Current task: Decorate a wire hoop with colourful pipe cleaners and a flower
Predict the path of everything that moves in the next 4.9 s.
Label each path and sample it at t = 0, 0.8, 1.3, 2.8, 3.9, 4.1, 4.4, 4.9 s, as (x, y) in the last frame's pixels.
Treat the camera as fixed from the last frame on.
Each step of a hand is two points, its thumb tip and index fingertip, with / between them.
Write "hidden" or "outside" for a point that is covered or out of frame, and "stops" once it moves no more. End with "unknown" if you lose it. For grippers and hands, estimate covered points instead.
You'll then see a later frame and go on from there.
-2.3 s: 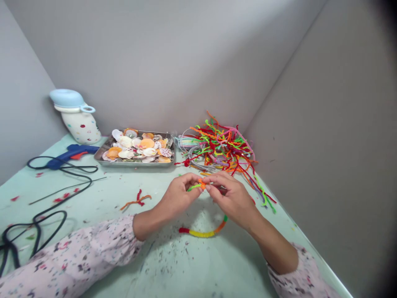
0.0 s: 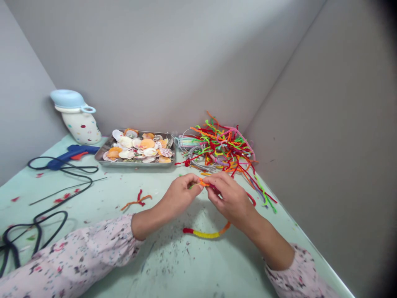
multicoloured pipe-cleaner hoop with orange flower: (205, 210) (205, 209) (206, 207) (209, 202) (209, 206) stops
left hand: (204, 186)/(203, 190) (205, 190)/(205, 193) (205, 192)/(204, 193) (207, 186)/(211, 187) (209, 191)/(207, 192) (208, 189)/(205, 192) (206, 192)/(204, 196) (208, 197)/(208, 200)
right hand: (212, 188)/(202, 182) (214, 190)/(203, 184) (215, 190)/(206, 181) (214, 190)/(211, 192) stops

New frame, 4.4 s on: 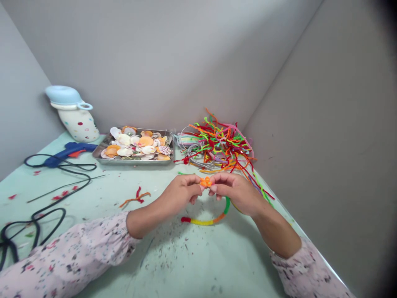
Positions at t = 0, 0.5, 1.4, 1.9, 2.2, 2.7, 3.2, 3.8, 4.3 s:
multicoloured pipe-cleaner hoop with orange flower: (206, 203) (206, 205) (205, 205) (203, 205) (204, 203) (203, 203) (204, 201) (206, 185) (205, 185)
left hand: (204, 189)/(202, 193) (206, 194)/(206, 197) (205, 179)/(206, 187) (206, 183)/(204, 191) (207, 180)/(207, 188) (208, 181)/(205, 189) (204, 176)/(205, 183) (207, 182)/(207, 181) (201, 177)/(204, 175)
right hand: (212, 188)/(209, 187) (212, 190)/(208, 187) (210, 188)/(206, 185) (208, 187)/(204, 185) (209, 185)/(204, 182) (208, 186)/(203, 182) (211, 180)/(207, 174) (217, 173)/(215, 173) (219, 170)/(213, 168)

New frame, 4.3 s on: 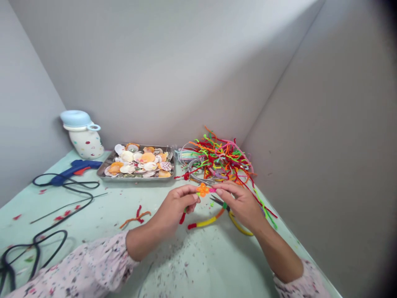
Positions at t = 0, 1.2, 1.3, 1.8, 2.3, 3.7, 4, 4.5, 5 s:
multicoloured pipe-cleaner hoop with orange flower: (204, 206) (204, 222) (203, 222) (205, 206) (203, 195) (133, 139) (134, 140) (136, 136) (137, 138)
left hand: (200, 198)/(203, 195) (200, 203)/(199, 206) (200, 204)/(199, 206) (201, 197)/(201, 198) (195, 192)/(198, 190) (191, 218)/(196, 214) stops
right hand: (217, 190)/(212, 188) (206, 200)/(203, 196) (205, 201)/(202, 198) (214, 193)/(211, 188) (220, 190)/(215, 184) (139, 131)/(141, 131) (141, 131)/(142, 129) (143, 128)/(144, 127) (146, 126)/(145, 125)

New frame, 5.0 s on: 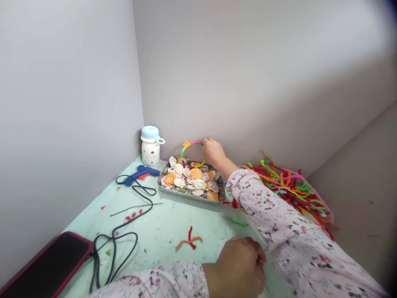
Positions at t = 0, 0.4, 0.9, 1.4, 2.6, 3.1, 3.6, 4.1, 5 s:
bundle of grey wire hoops: (251, 193) (251, 193) (251, 193) (251, 193) (250, 183) (273, 203) stops
left hand: (259, 266)/(263, 264) (260, 266)/(264, 265) (259, 265)/(266, 264) (264, 264)/(271, 265) (264, 263)/(272, 267) (268, 264)/(274, 267) stops
right hand: (205, 144)/(203, 143) (205, 147)/(203, 144) (213, 149)/(213, 144) (289, 216)/(284, 217) (244, 194)/(240, 194) (270, 199)/(265, 193) (287, 215)/(283, 220) (291, 206)/(292, 215) (303, 217)/(305, 223)

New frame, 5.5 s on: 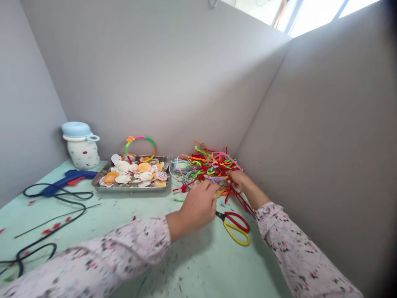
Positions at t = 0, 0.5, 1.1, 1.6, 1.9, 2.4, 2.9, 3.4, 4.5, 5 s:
bundle of grey wire hoops: (187, 173) (187, 173) (187, 173) (187, 173) (199, 180) (195, 175) (197, 176) (202, 172) (207, 178) (203, 159)
pink and lilac wrapped hoop: (223, 167) (224, 166) (231, 173) (229, 172) (230, 171) (231, 171) (231, 171) (231, 171) hidden hidden
left hand: (214, 199)/(221, 189) (205, 175)/(208, 164) (208, 176)/(209, 168) (203, 166)/(203, 159) (195, 161)/(193, 154) (188, 158)/(189, 154) (195, 151)/(196, 147) (180, 151)/(183, 149) (195, 171)/(197, 172) (188, 156)/(188, 154)
right hand: (223, 171)/(223, 171) (232, 168)/(230, 170) (241, 172)/(238, 175) (233, 175)/(232, 176) unknown

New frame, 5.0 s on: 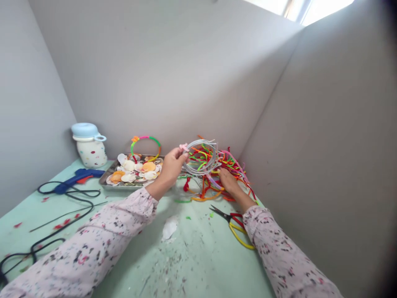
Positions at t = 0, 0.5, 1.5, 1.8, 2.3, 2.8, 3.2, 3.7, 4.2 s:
bundle of grey wire hoops: (201, 157) (184, 165) (184, 167) (185, 169) (186, 168) (193, 182) (197, 191) (196, 185) (190, 187)
left hand: (189, 155)/(190, 153) (173, 153)/(170, 156) (172, 150)/(172, 156) (174, 153)/(174, 159) (175, 151)/(175, 158) (189, 165)/(184, 170) (196, 173)/(193, 178) (187, 168)/(188, 169) (185, 168)/(186, 167)
right hand: (219, 171)/(216, 169) (218, 177)/(220, 170) (220, 182)/(221, 189) (221, 187)/(222, 194) (213, 199)/(209, 198) (220, 173)/(217, 173) (212, 177)/(210, 175) (197, 197)/(194, 197) (199, 198)/(196, 200)

